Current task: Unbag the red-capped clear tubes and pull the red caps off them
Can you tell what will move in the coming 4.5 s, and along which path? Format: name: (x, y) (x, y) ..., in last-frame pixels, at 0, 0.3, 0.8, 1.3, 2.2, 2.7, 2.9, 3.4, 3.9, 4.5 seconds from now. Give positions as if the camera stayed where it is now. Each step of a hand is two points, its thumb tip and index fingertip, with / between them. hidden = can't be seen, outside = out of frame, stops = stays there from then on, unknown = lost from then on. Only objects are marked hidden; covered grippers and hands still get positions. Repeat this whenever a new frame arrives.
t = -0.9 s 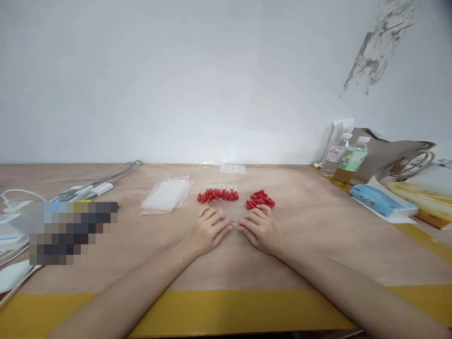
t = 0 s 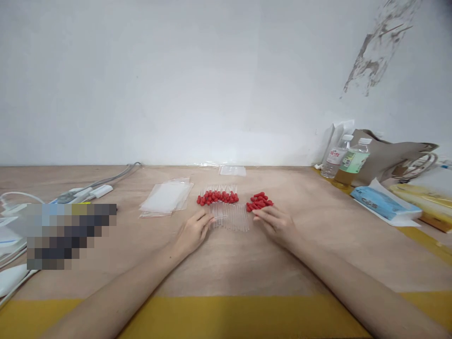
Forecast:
red rubber cap: (256, 217) (273, 193) (270, 200) (268, 199) hidden hidden hidden hidden hidden hidden
clear tube: (214, 220) (222, 204) (222, 213) hidden hidden hidden hidden hidden hidden hidden
red rubber cap: hidden hidden hidden (236, 198) (234, 197) (246, 203) (243, 223) (239, 229) stops
clear tube: hidden hidden hidden hidden (233, 190) (233, 199) (231, 223) (231, 229) stops
left hand: (213, 221)/(217, 219) (215, 212)/(224, 203) (221, 216)/(227, 215) (222, 221)/(225, 211) (225, 233)/(231, 218) (224, 222)/(224, 201) (227, 226)/(232, 217) (230, 229)/(233, 228) (229, 232)/(232, 233) (231, 230)/(234, 227)
right hand: (258, 218)/(252, 213) (273, 196)/(270, 190) (267, 201)/(267, 202) (269, 200)/(270, 201) (232, 192)/(234, 194) (253, 205)/(247, 203) (251, 224)/(245, 220) (239, 232)/(239, 230) stops

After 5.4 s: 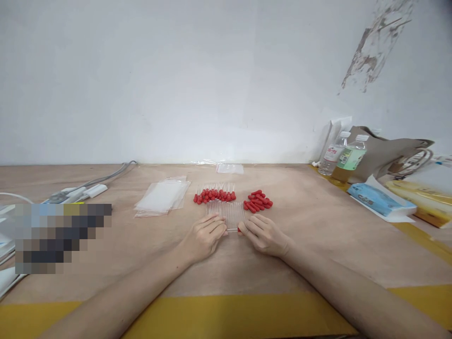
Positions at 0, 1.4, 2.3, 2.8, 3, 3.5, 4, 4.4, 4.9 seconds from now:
red rubber cap: (239, 230) (268, 194) (268, 198) hidden hidden hidden hidden hidden hidden
clear tube: (230, 231) (221, 212) hidden hidden hidden hidden hidden hidden hidden
red rubber cap: hidden hidden (233, 196) (234, 194) (235, 192) (241, 213) (237, 226) (235, 232) (236, 233)
clear tube: hidden hidden hidden hidden hidden (227, 207) (225, 226) (227, 232) (228, 232)
left hand: (225, 232)/(230, 232) (229, 222)/(230, 212) (221, 230)/(218, 210) (221, 229)/(220, 219) (219, 227)/(218, 213) (217, 218)/(215, 202) (226, 226)/(229, 225) (226, 232)/(226, 234) (228, 232)/(226, 235)
right hand: (242, 232)/(238, 229) (274, 197)/(272, 195) (270, 188)/(269, 188) (232, 198)/(232, 196) (236, 194)/(236, 196) (249, 217)/(243, 211) (236, 233)/(233, 225) (237, 234)/(234, 231) (237, 235)/(237, 232)

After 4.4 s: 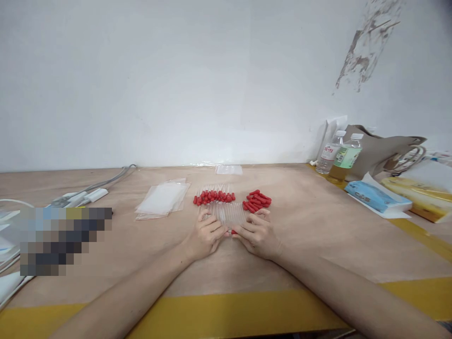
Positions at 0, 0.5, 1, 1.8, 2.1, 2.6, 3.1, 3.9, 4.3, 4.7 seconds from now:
red rubber cap: (234, 232) (236, 232) (251, 214) (269, 192) (267, 194) (266, 195) (266, 198) hidden hidden hidden
clear tube: (227, 232) (228, 232) (215, 221) (198, 206) (204, 211) (201, 215) (201, 219) hidden hidden hidden
red rubber cap: hidden hidden hidden hidden hidden hidden (233, 197) (232, 193) (240, 192) (233, 219)
clear tube: hidden hidden hidden hidden hidden hidden hidden hidden (229, 186) (222, 220)
left hand: (225, 232)/(226, 234) (227, 232)/(226, 235) (228, 234)/(224, 238) (192, 209)/(196, 209) (201, 212)/(203, 210) (201, 207)/(198, 213) (199, 204)/(197, 212) (201, 205)/(200, 213) (205, 207)/(204, 204) (221, 220)/(225, 217)
right hand: (236, 234)/(233, 231) (236, 235)/(236, 232) (238, 233)/(234, 231) (267, 194)/(264, 190) (266, 195)/(266, 194) (268, 196)/(266, 195) (269, 190)/(267, 191) (233, 193)/(232, 196) (246, 196)/(243, 193) (239, 226)/(235, 218)

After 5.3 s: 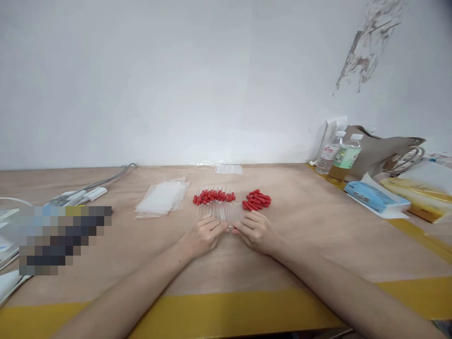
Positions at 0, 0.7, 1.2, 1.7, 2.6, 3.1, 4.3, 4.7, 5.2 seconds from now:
red rubber cap: (234, 228) (271, 193) (268, 192) (263, 194) hidden hidden hidden hidden hidden
clear tube: (227, 227) (196, 210) (199, 214) (202, 219) hidden hidden hidden hidden hidden
red rubber cap: hidden hidden hidden (233, 196) (233, 197) (237, 180) (234, 230) (238, 228) (273, 183)
clear tube: hidden hidden hidden hidden hidden (228, 173) (227, 229) (228, 228) (192, 207)
left hand: (226, 230)/(227, 230) (197, 213)/(192, 216) unknown
right hand: (235, 231)/(235, 228) (265, 195)/(268, 190) (268, 194)/(267, 193) (262, 196)/(261, 196) (231, 192)/(235, 191) (235, 182)/(236, 185) (237, 232)/(235, 231) (245, 229)/(239, 225) (267, 184)/(267, 182)

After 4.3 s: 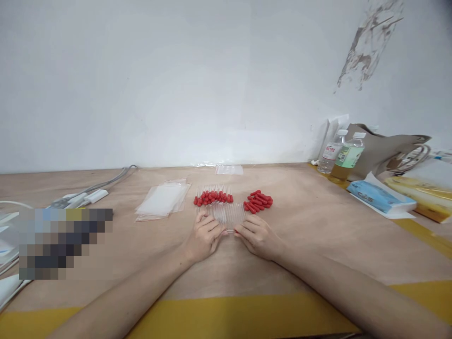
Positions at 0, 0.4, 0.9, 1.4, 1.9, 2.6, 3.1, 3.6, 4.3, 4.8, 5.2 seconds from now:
red rubber cap: (236, 232) (240, 230) (275, 183) (269, 188) (267, 197) hidden hidden hidden hidden hidden hidden
clear tube: (228, 231) (229, 230) (193, 209) (202, 215) (203, 219) hidden hidden hidden hidden hidden hidden
red rubber cap: hidden hidden hidden hidden (231, 199) (229, 197) (235, 186) (234, 220) (266, 201) (268, 180) (267, 190)
clear tube: hidden hidden hidden hidden hidden hidden (226, 184) (223, 219) (210, 206) (229, 204) (234, 215)
left hand: (224, 230)/(223, 233) (219, 227)/(220, 231) (191, 211)/(189, 216) (204, 215)/(202, 215) (200, 210)/(201, 213) (203, 214)/(204, 210) (200, 208)/(200, 204) (219, 221)/(224, 216) (202, 209)/(207, 208) (225, 205)/(230, 208) (240, 222)/(236, 221)
right hand: (238, 234)/(237, 233) (247, 230)/(241, 227) (268, 185)/(269, 182) (262, 190)/(263, 192) (268, 181)/(265, 189) (231, 202)/(229, 201) (236, 190)/(233, 187) (238, 224)/(232, 216) (265, 204)/(260, 201) (267, 184)/(264, 182) (263, 192)/(264, 193)

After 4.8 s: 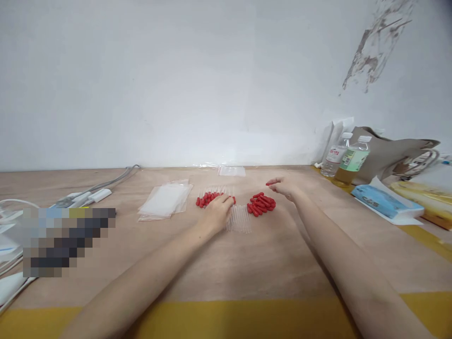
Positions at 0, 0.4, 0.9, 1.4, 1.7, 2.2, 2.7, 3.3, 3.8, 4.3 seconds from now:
red rubber cap: (271, 183) (270, 192) (267, 196) hidden hidden hidden hidden hidden hidden hidden
clear tube: (232, 206) (236, 217) hidden hidden hidden hidden hidden hidden hidden hidden
red rubber cap: hidden hidden hidden hidden (236, 199) (239, 224) (235, 236) (280, 176) (273, 191) hidden
clear tube: hidden hidden hidden hidden hidden (228, 220) (227, 235) (226, 210) (239, 216) hidden
left hand: (228, 207)/(232, 210) (243, 225)/(238, 223) (202, 209)/(206, 210) (204, 210)/(206, 208) (206, 212)/(208, 209) (220, 226)/(224, 215) (221, 233)/(221, 234) (222, 212)/(230, 206) (246, 228)/(241, 229) (222, 227)/(224, 219)
right hand: (270, 186)/(267, 184) (265, 195)/(266, 195) (267, 187)/(268, 191) (232, 195)/(235, 194) (233, 199)/(235, 197) (240, 224)/(236, 219) (240, 236)/(237, 235) (276, 179)/(275, 179) (265, 192)/(265, 194) (256, 187)/(258, 186)

